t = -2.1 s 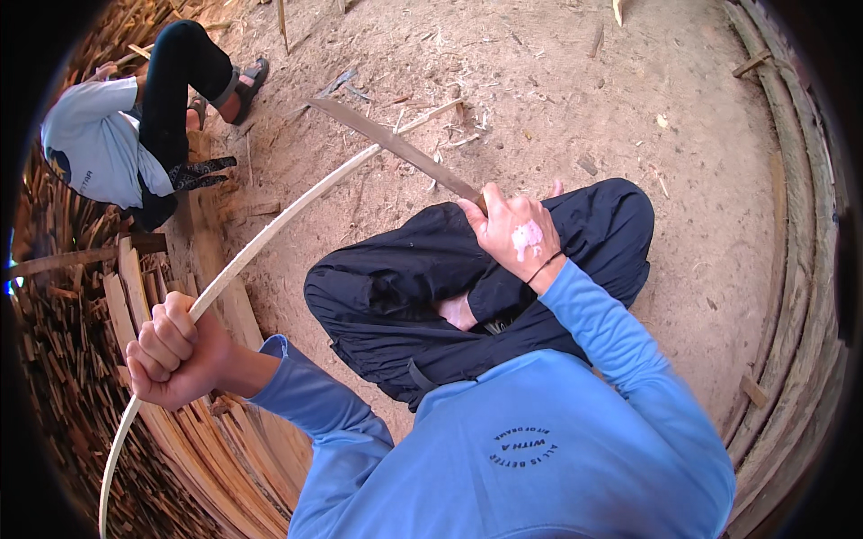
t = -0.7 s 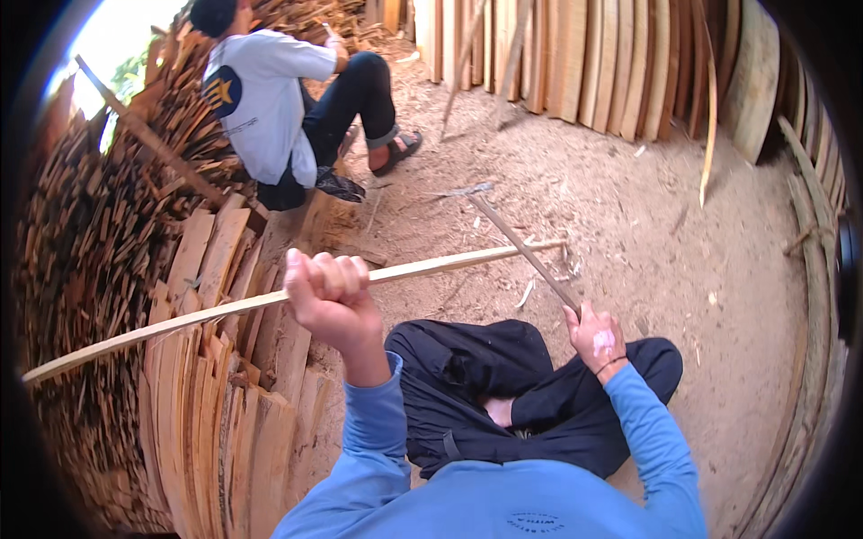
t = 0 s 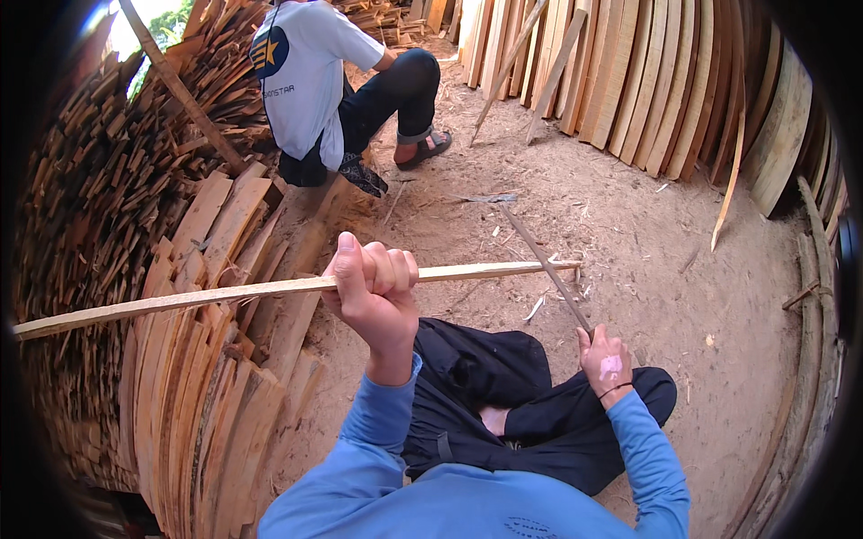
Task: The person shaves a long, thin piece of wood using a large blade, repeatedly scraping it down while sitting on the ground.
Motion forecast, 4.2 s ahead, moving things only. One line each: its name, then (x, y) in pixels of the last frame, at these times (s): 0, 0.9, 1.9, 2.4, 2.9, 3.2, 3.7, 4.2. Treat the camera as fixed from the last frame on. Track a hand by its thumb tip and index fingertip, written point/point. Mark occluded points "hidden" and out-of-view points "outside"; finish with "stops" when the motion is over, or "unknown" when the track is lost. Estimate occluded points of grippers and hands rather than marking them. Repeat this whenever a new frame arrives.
long thin wooden strip: (303, 284) (299, 276) (297, 254) (314, 280) (312, 278) (318, 276) (461, 278) (452, 283)
left hand: (340, 238)/(363, 287) (356, 241)/(362, 285) (355, 222)/(359, 264) (380, 247)/(379, 290) (363, 242)/(381, 291) (365, 246)/(376, 296) (354, 243)/(367, 309) (346, 249)/(359, 310)
right hand: (581, 332)/(600, 341) (570, 331)/(575, 350) (573, 330)/(573, 348) (590, 332)/(580, 361) (589, 332)/(579, 359) (582, 336)/(574, 361) (577, 330)/(582, 353) (585, 326)/(600, 344)

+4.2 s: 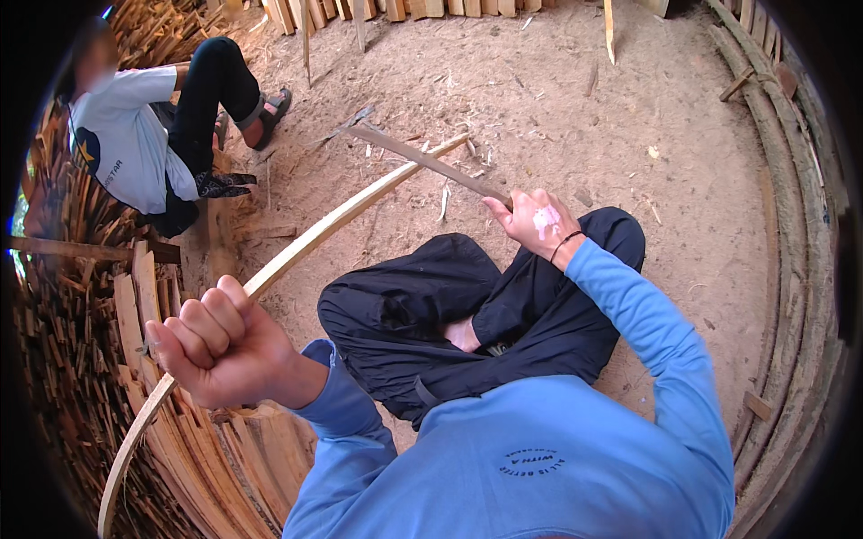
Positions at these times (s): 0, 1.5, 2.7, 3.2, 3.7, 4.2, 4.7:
long thin wooden strip: (270, 274) (254, 255) (276, 268) (250, 203) (240, 195) (263, 209) (264, 230)
machete with wooden handle: (434, 164) (430, 162) (460, 156) (466, 164) (460, 171) (408, 181) (457, 169)
left hand: (151, 329)/(205, 365) (150, 309)/(182, 335) (177, 363)/(202, 368) (90, 290)/(115, 267) (80, 337)/(90, 219) (85, 344)/(128, 304) (106, 359)/(149, 320)
right hand: (491, 202)/(522, 212) (465, 200)/(484, 217) (502, 181)/(512, 220) (501, 201)/(511, 235) (490, 216)/(508, 250) (462, 234)/(476, 255) (474, 206)/(487, 228)

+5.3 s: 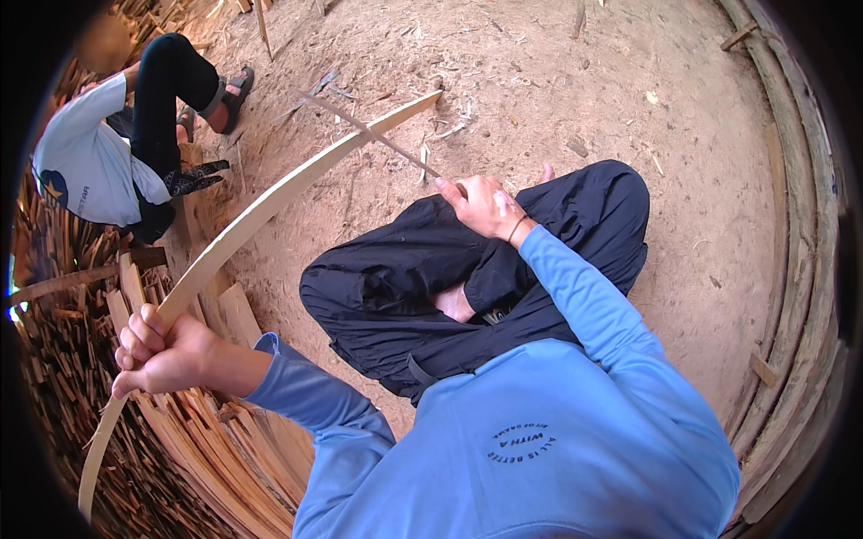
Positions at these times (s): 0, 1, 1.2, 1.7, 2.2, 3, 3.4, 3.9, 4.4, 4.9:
long thin wooden strip: (227, 241) (218, 253) (219, 261) (196, 286) (189, 263) (200, 298) (193, 286) (201, 277) (212, 267) (205, 283)
machete with wooden handle: (384, 141) (323, 188) (351, 183) (364, 153) (371, 141) (382, 150) (411, 121) (388, 143) (386, 149) (392, 143)
left hand: (112, 398)/(136, 358) (120, 380)/(142, 348) (120, 398)/(146, 364) (118, 418)/(141, 373) (83, 372)/(122, 372) (110, 371)/(158, 389) (88, 367)/(144, 385) (97, 357)/(143, 378) stops
right hand: (433, 182)/(458, 203) (379, 237)/(412, 241) (403, 229)/(436, 236) (431, 205)/(465, 218) (441, 189)/(468, 227) (456, 193)/(490, 194) (474, 156)/(508, 186) (452, 187)/(484, 198) (453, 192)/(483, 204) (451, 185)/(487, 188)

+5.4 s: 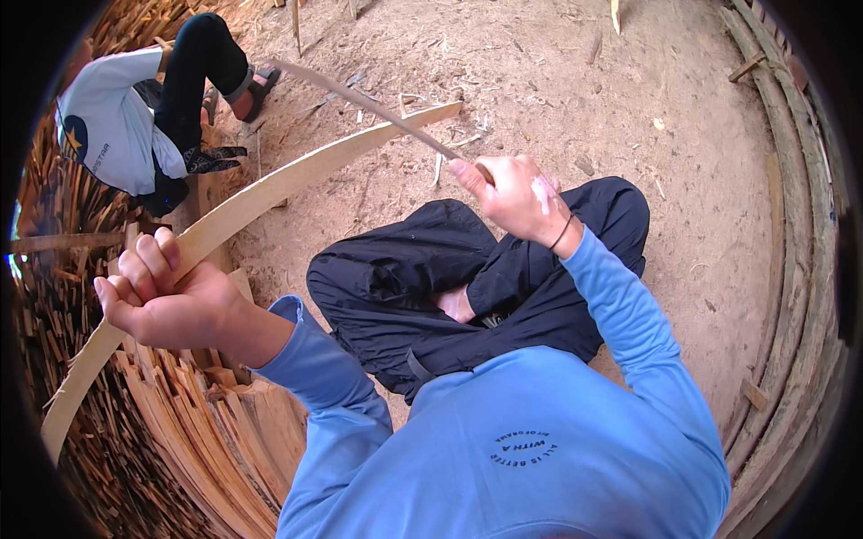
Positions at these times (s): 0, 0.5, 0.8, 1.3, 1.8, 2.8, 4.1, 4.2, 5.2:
long thin wooden strip: (220, 225) (231, 218) (237, 221) (240, 230) (234, 232) (230, 235) (227, 232) (226, 231) (226, 222)
machete with wooden handle: (394, 120) (449, 108) (415, 140) (441, 129) (410, 142) (402, 146) (445, 129) stops
left hand: (101, 276)/(138, 304) (106, 280)/(145, 312) (115, 300)/(151, 326) (118, 309)/(156, 336) (116, 304)/(153, 333) (121, 309)/(155, 333) (123, 280)/(155, 308) (120, 282)/(153, 311) (121, 271)/(148, 295)
right hand: (455, 167)/(491, 192) (487, 150)/(509, 183) (466, 181)/(488, 203) (479, 173)/(497, 205) (470, 190)/(488, 218) (467, 188)/(488, 215) (469, 175)/(488, 198) (466, 178)/(485, 203) (473, 165)/(488, 186)

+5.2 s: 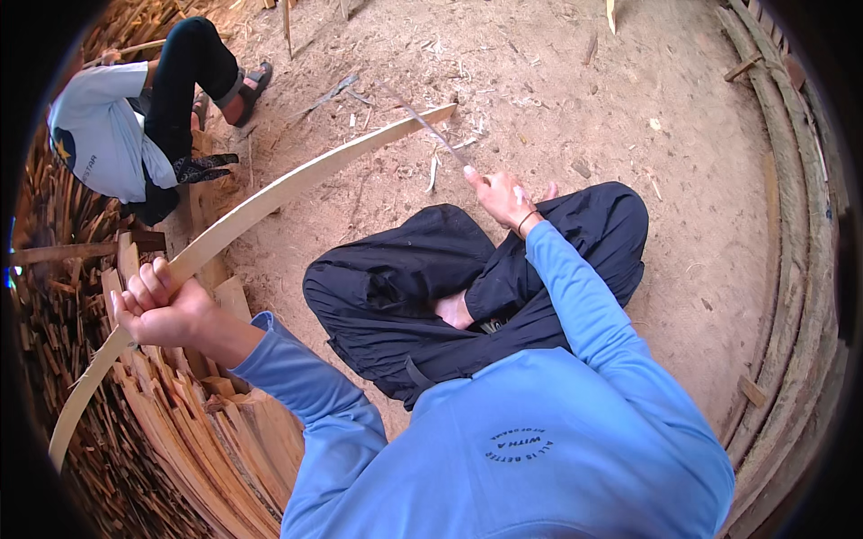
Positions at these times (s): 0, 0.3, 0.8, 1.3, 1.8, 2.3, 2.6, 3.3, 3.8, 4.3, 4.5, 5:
machete with wooden handle: (436, 133) (445, 134) (439, 127) (436, 127) (475, 126) (446, 131) (441, 130) (451, 130) (445, 125) (445, 126) (447, 126) (471, 126)
right hand: (471, 170)/(485, 191) (472, 165)/(483, 188) (470, 167)/(486, 188) (469, 167)/(485, 191) (482, 161)/(496, 183) (482, 166)/(494, 186) (478, 170)/(491, 191) (479, 165)/(496, 184) (476, 162)/(494, 183) (478, 168)/(494, 186) (480, 166)/(493, 184) (486, 159)/(500, 180)

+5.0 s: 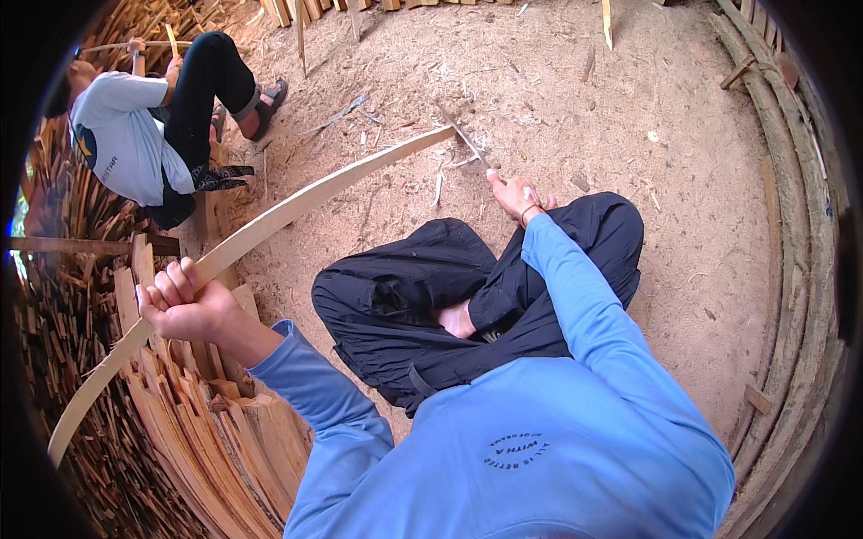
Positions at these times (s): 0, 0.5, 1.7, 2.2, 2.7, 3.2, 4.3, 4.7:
long thin wooden strip: (232, 247) (231, 244) (239, 256) (241, 241) (257, 234) (259, 241) (247, 247) (245, 250)
machete with wooden handle: (469, 144) (459, 145) (444, 161) (449, 147) (427, 149) (458, 145) (447, 138) (449, 144)
left hand: (138, 288)/(165, 312) (133, 287)/(161, 309) (151, 325)/(177, 339) (133, 298)/(160, 312) (134, 298)/(163, 321) (144, 303)/(170, 322) (147, 294)/(171, 317) (144, 295)/(168, 318)
right hand: (484, 174)/(498, 195) (482, 175)/(500, 197) (473, 187)/(492, 218) (473, 189)/(489, 209) (468, 187)/(485, 211) (475, 183)/(492, 207) (474, 176)/(490, 199) (479, 172)/(498, 200)

